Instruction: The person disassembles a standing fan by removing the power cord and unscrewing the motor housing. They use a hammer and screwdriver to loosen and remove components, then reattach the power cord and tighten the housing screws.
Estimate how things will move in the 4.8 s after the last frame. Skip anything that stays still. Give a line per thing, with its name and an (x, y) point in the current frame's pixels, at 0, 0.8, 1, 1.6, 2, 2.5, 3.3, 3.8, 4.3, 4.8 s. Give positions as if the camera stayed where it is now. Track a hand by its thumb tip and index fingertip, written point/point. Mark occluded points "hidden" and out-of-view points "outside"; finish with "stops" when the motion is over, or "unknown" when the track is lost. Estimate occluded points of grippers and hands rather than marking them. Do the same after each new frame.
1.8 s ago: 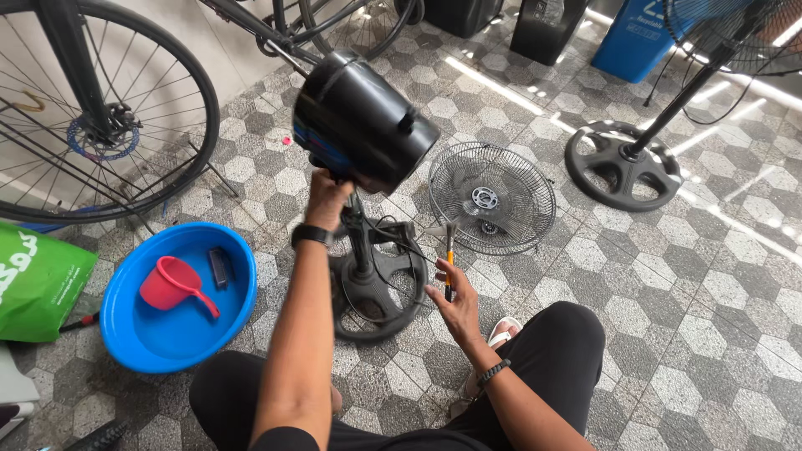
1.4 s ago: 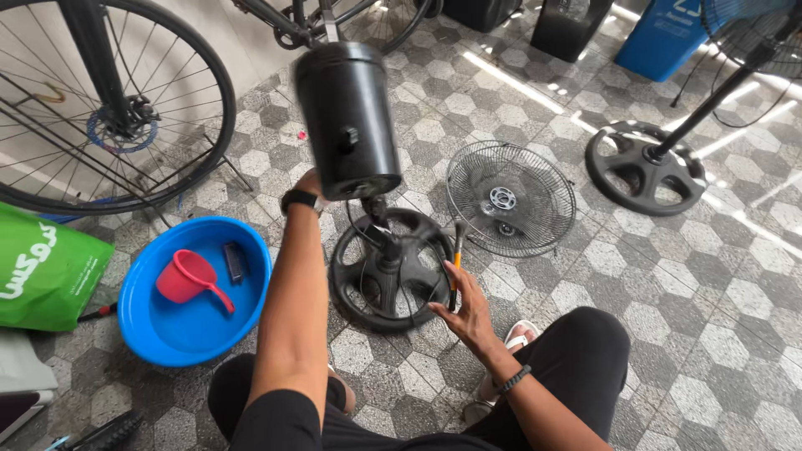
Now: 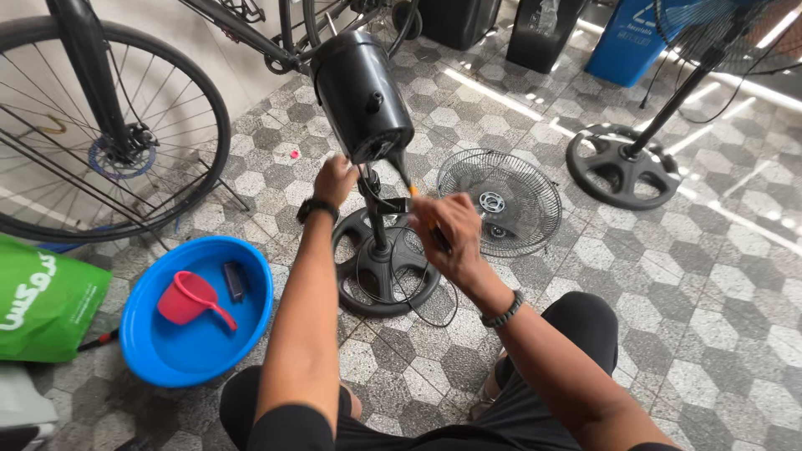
small brush with orange and black handle: (414, 192) (387, 181) (400, 178) (397, 190) (433, 200) (421, 188) (398, 218) (435, 169) (459, 179) (386, 220)
left hand: (357, 166)/(348, 163) (408, 345)/(402, 347) (406, 360)/(394, 368) (335, 285)/(326, 292) (291, 288)/(288, 294) (300, 298)/(295, 302) (300, 295)/(297, 299) (299, 296)/(296, 301) (300, 293)/(298, 297) (304, 289)/(301, 293)
right hand: (407, 212)/(409, 207) (383, 219)/(393, 216) (396, 211)/(400, 198) (395, 219)/(399, 212) (424, 208)/(429, 204) (415, 212)/(421, 200) (390, 235)/(394, 222) (427, 207)/(431, 190) (438, 193)/(439, 188) (389, 238)/(390, 238)

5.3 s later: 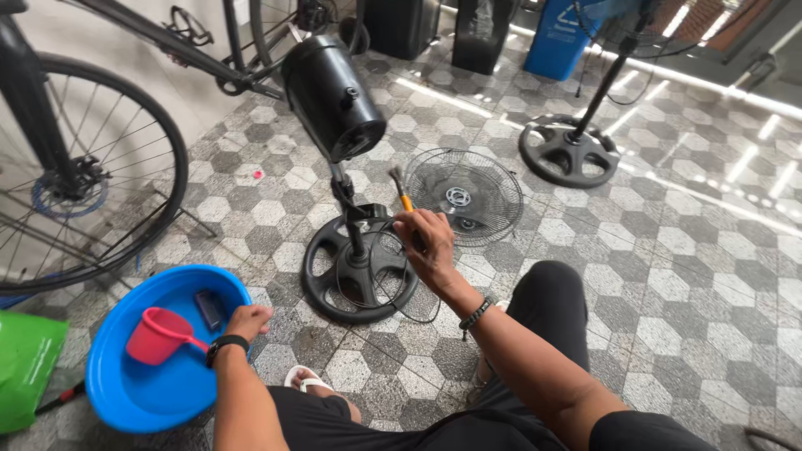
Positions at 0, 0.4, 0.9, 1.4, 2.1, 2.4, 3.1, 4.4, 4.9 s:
small brush with orange and black handle: (406, 202) (419, 201) (398, 214) (373, 219) (367, 219) (367, 220) (355, 221) (386, 85) (352, 45)
left hand: (276, 307)/(275, 311) (273, 310)/(271, 313) (268, 319)/(264, 329) (262, 333)/(257, 340) (261, 334)/(253, 341) (260, 332)/(249, 338) (260, 330)/(252, 345) (269, 323)/(264, 326) (268, 322)/(263, 325)
right hand: (394, 224)/(396, 219) (408, 220)/(407, 216) (393, 231)/(391, 227) (369, 238)/(368, 236) (365, 238)/(364, 234) (368, 239)/(366, 235) (360, 246)/(353, 229) (404, 49)/(404, 64) (340, 7)/(359, 23)

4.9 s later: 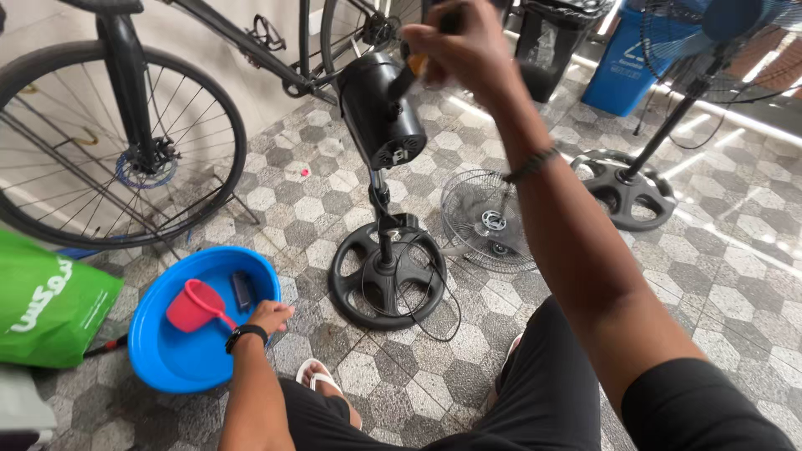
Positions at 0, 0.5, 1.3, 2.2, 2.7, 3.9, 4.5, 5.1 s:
small brush with orange and black handle: (417, 63) (427, 33) (433, 151) (399, 216) (422, 177) (435, 211) (443, 219) (430, 234)
black fan switch box with power cord: (401, 222) (401, 222) (401, 222) (401, 222) (401, 222) (388, 235) (392, 243) (395, 230)
left hand: (297, 309)/(292, 312) (296, 307)/(290, 309) (293, 304)/(288, 308) (403, 338)/(395, 332) (401, 380)/(389, 383) (365, 234)/(391, 241) (379, 238)/(394, 249) (384, 239)/(392, 242)
right hand: (412, 27)/(427, 43) outside (447, 138)/(439, 142) (397, 203)/(397, 207) (418, 171)/(411, 180) (433, 231)/(433, 227) (427, 212)/(424, 221) (428, 224)/(426, 230)

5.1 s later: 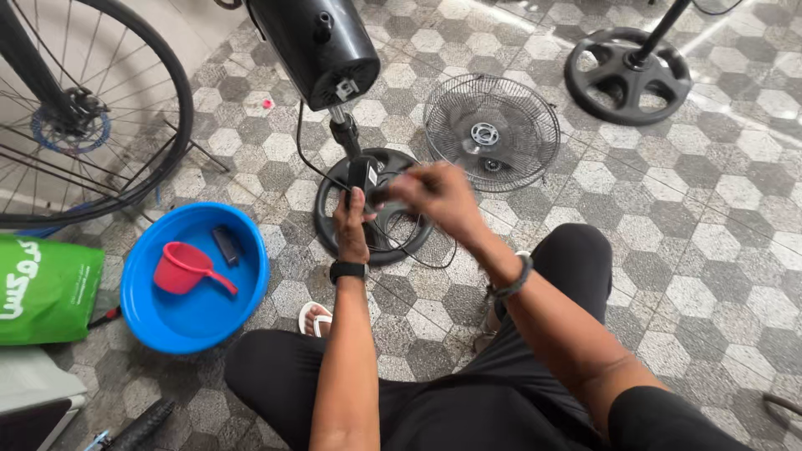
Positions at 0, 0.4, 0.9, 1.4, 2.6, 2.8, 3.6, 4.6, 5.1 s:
small brush with orange and black handle: (399, 188) (388, 175) (385, 185) (401, 164) (404, 159) (399, 166) (446, 218) (439, 175) outside
black fan switch box with power cord: (362, 179) (352, 183) (361, 196) (365, 194) (357, 182) (347, 178) (145, 74) (168, 66) (173, 163)
left hand: (351, 191)/(362, 191) (333, 192)/(360, 185) (349, 203)/(368, 190) (390, 213)/(345, 172) (323, 189)/(362, 180) (313, 188)/(354, 179) (67, 56)/(135, 62) (109, 96)/(186, 68) (119, 201)/(189, 154)
right hand: (394, 177)/(394, 182) (393, 193)/(395, 188) (402, 185)/(401, 180) (403, 150)/(401, 158) (396, 187)/(398, 183) (401, 182)/(400, 172) (438, 219)/(441, 221) (440, 190)/(430, 183) outside

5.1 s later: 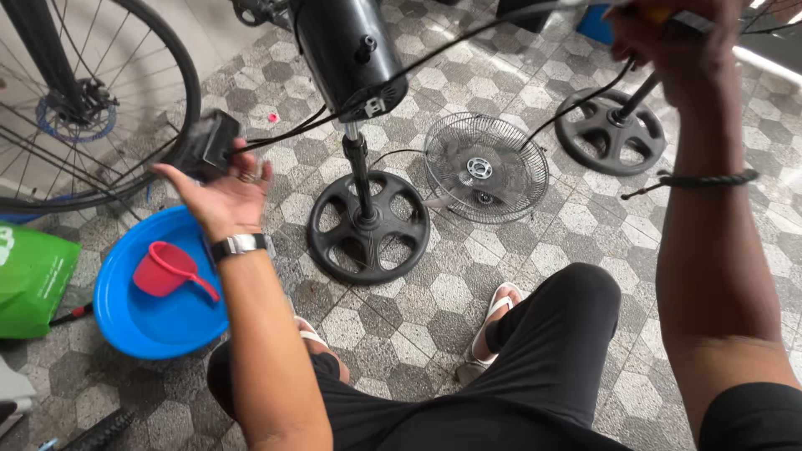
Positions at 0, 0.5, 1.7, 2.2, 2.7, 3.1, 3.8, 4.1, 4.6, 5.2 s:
small brush with orange and black handle: (654, 15) (393, 215) (407, 151) (309, 122) (382, 72) (431, 236) (401, 179) (437, 158) (398, 131) (418, 204)
black fan switch box with power cord: (211, 144) (360, 216) (298, 225) (344, 224) (333, 211) (326, 174) (343, 175) stops
left hand: (150, 171)/(225, 139) (253, 241)/(325, 208) (46, 119)/(90, 125) (336, 192)/(344, 183) (281, 194)/(289, 206) (268, 224)/(276, 229) (332, 107)/(331, 115) (367, 116)/(360, 108) (375, 106)/(371, 100) (125, 378)/(116, 382)
right hand: (629, 21)/(625, 25) (391, 240)/(388, 232) (406, 174)/(400, 175) (280, 95)/(264, 101) (357, 65)/(358, 68) (429, 250)/(428, 240) (396, 187)/(393, 177) (422, 145)/(417, 137) (385, 127)/(381, 111) (404, 208)/(402, 207)

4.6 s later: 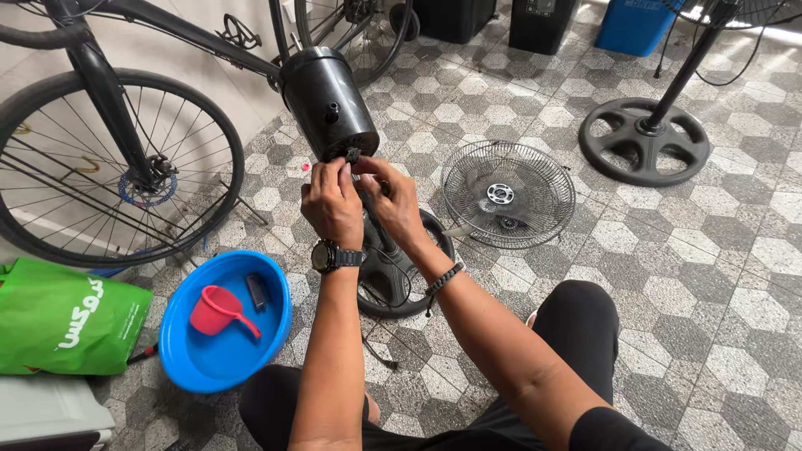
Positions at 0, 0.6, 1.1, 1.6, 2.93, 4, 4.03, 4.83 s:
small brush with orange and black handle: (376, 180) (420, 242) (355, 256) (423, 271) (441, 284) (478, 303) (476, 301) (465, 301)
screwdriver with blue and black handle: hidden hidden outside outside outside hidden hidden (425, 297)
left hand: (347, 163)/(343, 158) (157, 426)/(149, 430) outside outside outside unknown
right hand: (362, 178)/(358, 164) (407, 247)/(406, 246) (345, 265)/(350, 262) (418, 288)/(422, 284) (430, 305)/(433, 305) (452, 294)/(476, 301) (453, 294)/(474, 301) (457, 306)/(456, 299)

